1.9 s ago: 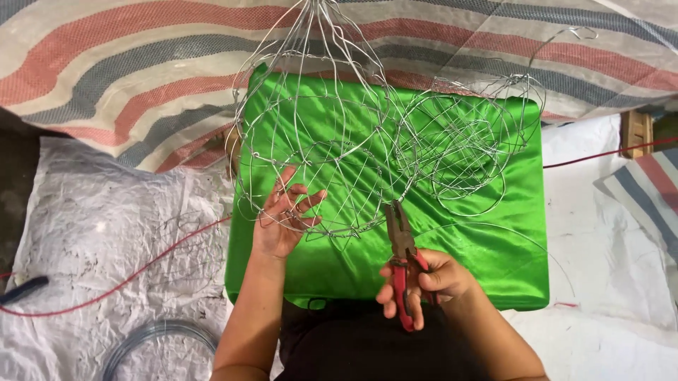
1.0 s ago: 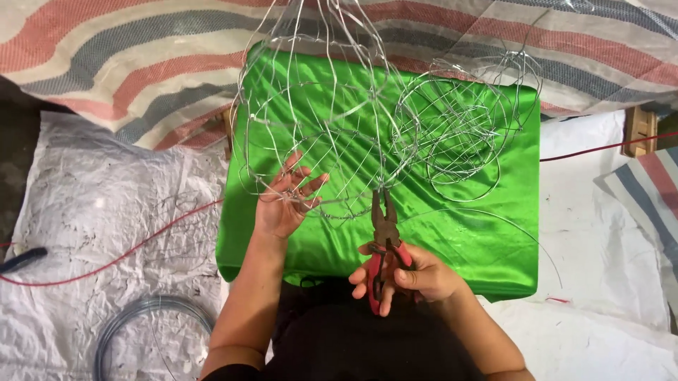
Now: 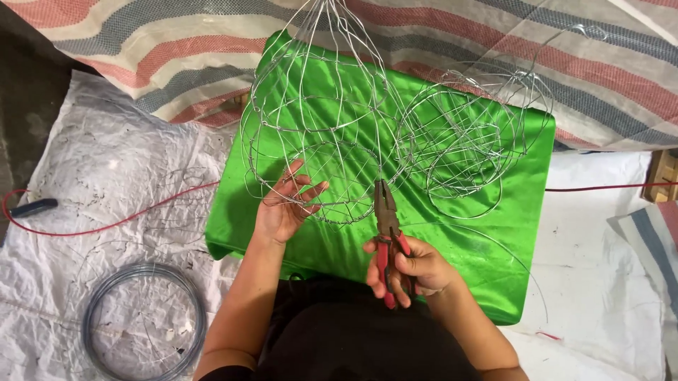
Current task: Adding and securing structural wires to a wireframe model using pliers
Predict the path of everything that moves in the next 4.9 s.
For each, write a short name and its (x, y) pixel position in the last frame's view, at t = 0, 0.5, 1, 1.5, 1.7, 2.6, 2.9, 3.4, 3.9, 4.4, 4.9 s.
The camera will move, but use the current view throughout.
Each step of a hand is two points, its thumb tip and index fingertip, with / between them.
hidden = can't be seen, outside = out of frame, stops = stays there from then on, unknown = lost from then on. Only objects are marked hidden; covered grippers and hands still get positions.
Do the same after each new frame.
red-handled pliers: (389, 232) (377, 249) (398, 239) (376, 230) (352, 245) (341, 252) (340, 249) (346, 247) (419, 239) (411, 231) (412, 243)
large onion-shaped wire frame: (323, 116) (326, 120) (323, 125) (335, 137) (351, 141) (336, 137) (338, 136) (332, 136) (352, 135) (362, 136) (358, 141)
left hand: (289, 182)/(300, 161) (288, 176)/(306, 158) (288, 182)/(309, 163) (212, 163)/(203, 151) (338, 180)/(328, 146) (357, 178)/(349, 171) (374, 185)/(355, 171) (360, 160)/(350, 162) (380, 166)/(374, 167) (368, 182)/(383, 174) (369, 192)/(375, 192)
right hand: (400, 254)/(371, 244) (400, 282)/(356, 257) (389, 267)/(369, 229) (369, 252)/(354, 230) (349, 269)/(345, 260) (346, 273)/(330, 245) (345, 270)/(331, 247) (347, 267)/(334, 245) (427, 272)/(402, 255) (434, 263)/(396, 243) (443, 268)/(401, 256)

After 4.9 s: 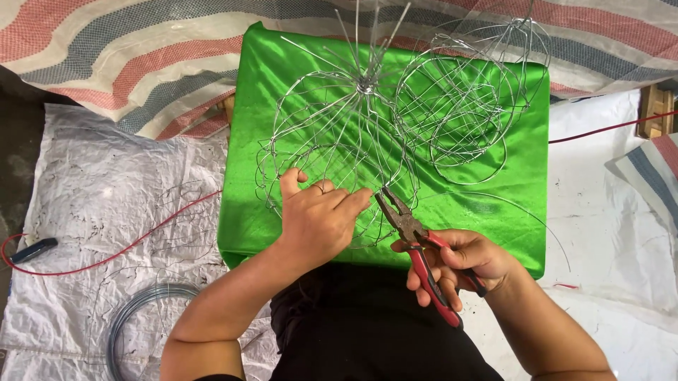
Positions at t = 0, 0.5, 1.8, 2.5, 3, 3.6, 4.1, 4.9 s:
red-handled pliers: (411, 234) (412, 237) (402, 237) (409, 223) (425, 229) (425, 214) (418, 222) (414, 228)
large onion-shaped wire frame: (339, 143) (340, 147) (350, 139) (343, 139) (346, 135) (351, 131) stops
left hand: (358, 192)/(364, 191) (360, 196)/(365, 192) (370, 186)/(367, 184) (375, 195)/(361, 183) (367, 176)/(363, 177) (372, 172)/(372, 167) (368, 176)/(387, 161) (378, 188)/(389, 166)
right hand: (446, 253)/(403, 248) (431, 257)/(396, 253) (420, 265)/(389, 255) (435, 242)/(405, 243) (438, 256)/(422, 235) (440, 244)/(419, 229) (438, 247)/(414, 243) (427, 247)/(413, 256)

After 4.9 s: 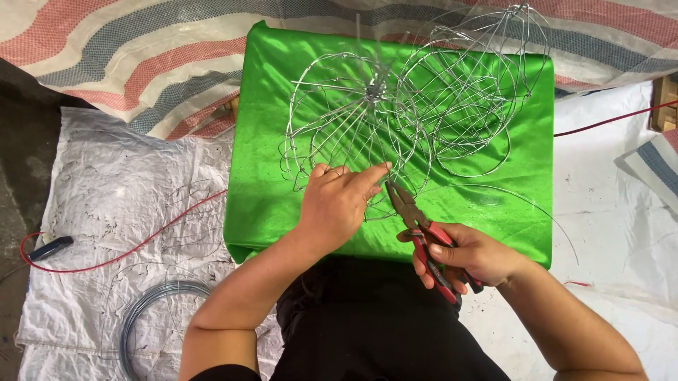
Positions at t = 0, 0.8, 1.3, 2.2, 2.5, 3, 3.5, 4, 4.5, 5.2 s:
red-handled pliers: (416, 224) (403, 229) (420, 220) (396, 218) (408, 227) (396, 226) (396, 229) (398, 227) (394, 227) (417, 239)
large onion-shaped wire frame: (355, 127) (349, 127) (352, 128) (336, 128) (331, 121) (324, 106) (318, 108) (321, 109) (321, 109) (336, 128)
left hand: (378, 185)/(389, 163) (380, 180)/(371, 184) (379, 183)/(370, 186) (370, 180)/(362, 183) (359, 161)/(354, 162) (325, 112)/(321, 119) (321, 115)/(318, 124) (322, 121)/(318, 131) (322, 120)/(320, 132) (314, 98)/(312, 106)
right hand: (429, 243)/(416, 253) (415, 251)/(400, 238) (439, 241)/(417, 237) (395, 240)/(383, 223) (415, 251)/(395, 228) (410, 246)/(384, 234) (419, 252)/(384, 238) (415, 241)/(389, 238) (415, 249)/(380, 232) (421, 267)/(393, 235)

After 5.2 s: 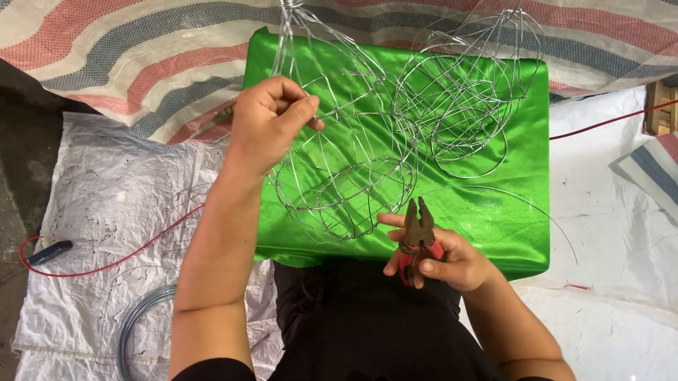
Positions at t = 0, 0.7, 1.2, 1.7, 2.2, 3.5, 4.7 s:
red-handled pliers: (417, 238) (393, 219) (409, 223) (402, 240) (392, 236) stops
large onion-shaped wire frame: (337, 129) (343, 123) (339, 115) (340, 116) (345, 119) stops
left hand: (316, 99)/(314, 107) (379, 183)/(354, 163) (364, 173)/(373, 163) (371, 180)/(359, 185) (365, 189)/(360, 189) (368, 193)/(366, 196) (372, 188)/(370, 187)
right hand: (422, 266)/(393, 235) (399, 249)/(372, 219) (421, 257)/(391, 227) (418, 274)/(381, 245) (406, 266)/(371, 242) (403, 270)/(372, 249) (394, 265)/(367, 245)

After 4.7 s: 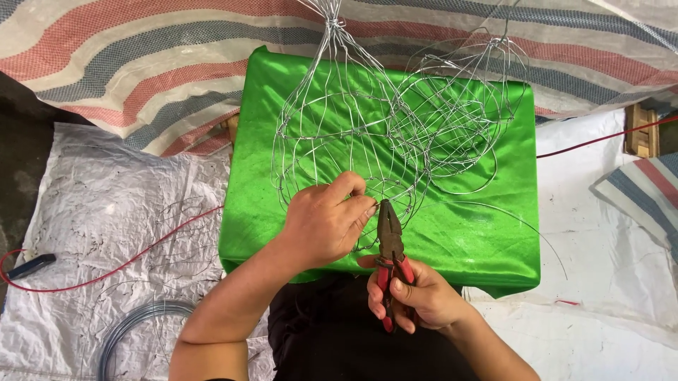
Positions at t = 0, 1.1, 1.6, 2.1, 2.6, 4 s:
red-handled pliers: (391, 253) (393, 266) (391, 267) (388, 266) (388, 260) (378, 249)
large onion-shaped wire frame: (347, 138) (346, 138) (340, 140) (340, 142) (343, 142) (311, 126)
left hand: (368, 204)/(367, 203) (364, 210)/(358, 215) (363, 212)/(359, 216) (361, 209)/(361, 207) (362, 220)/(360, 218) (345, 200)/(317, 203)
right hand: (390, 280)/(362, 261) (414, 292)/(374, 281) (403, 295)/(370, 283) (397, 306)/(366, 279) (395, 293)/(367, 276) (384, 287)/(355, 257)

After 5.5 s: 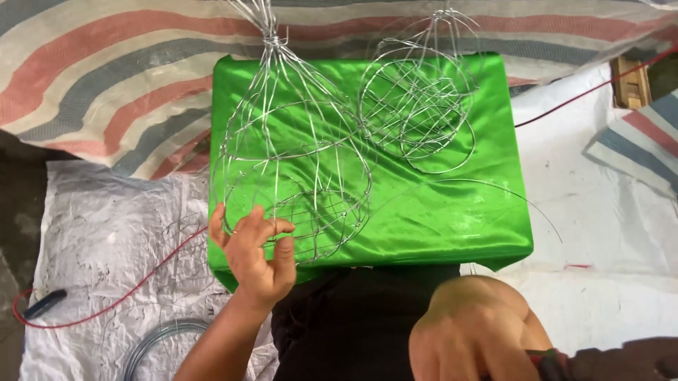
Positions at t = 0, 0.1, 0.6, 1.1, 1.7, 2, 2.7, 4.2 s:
red-handled pliers: (567, 365) (573, 365) (434, 230) (368, 227) (362, 233) (365, 202) (358, 228) (344, 232)
large onion-shaped wire frame: (295, 164) (295, 166) (295, 173) (305, 180) (316, 168) (297, 140) (284, 137) (295, 135)
left hand: (291, 238)/(264, 205) (275, 238)/(253, 203) (267, 233)/(278, 202) (303, 240)/(308, 224) (315, 203)/(316, 199) (313, 186)/(322, 181) (324, 180)/(322, 180) (320, 188)/(320, 188)
right hand: outside outside (417, 255)/(396, 247) (364, 250)/(351, 250) (359, 258)/(356, 259) (354, 224)/(355, 219) (365, 246)/(347, 233) (351, 257)/(335, 242)

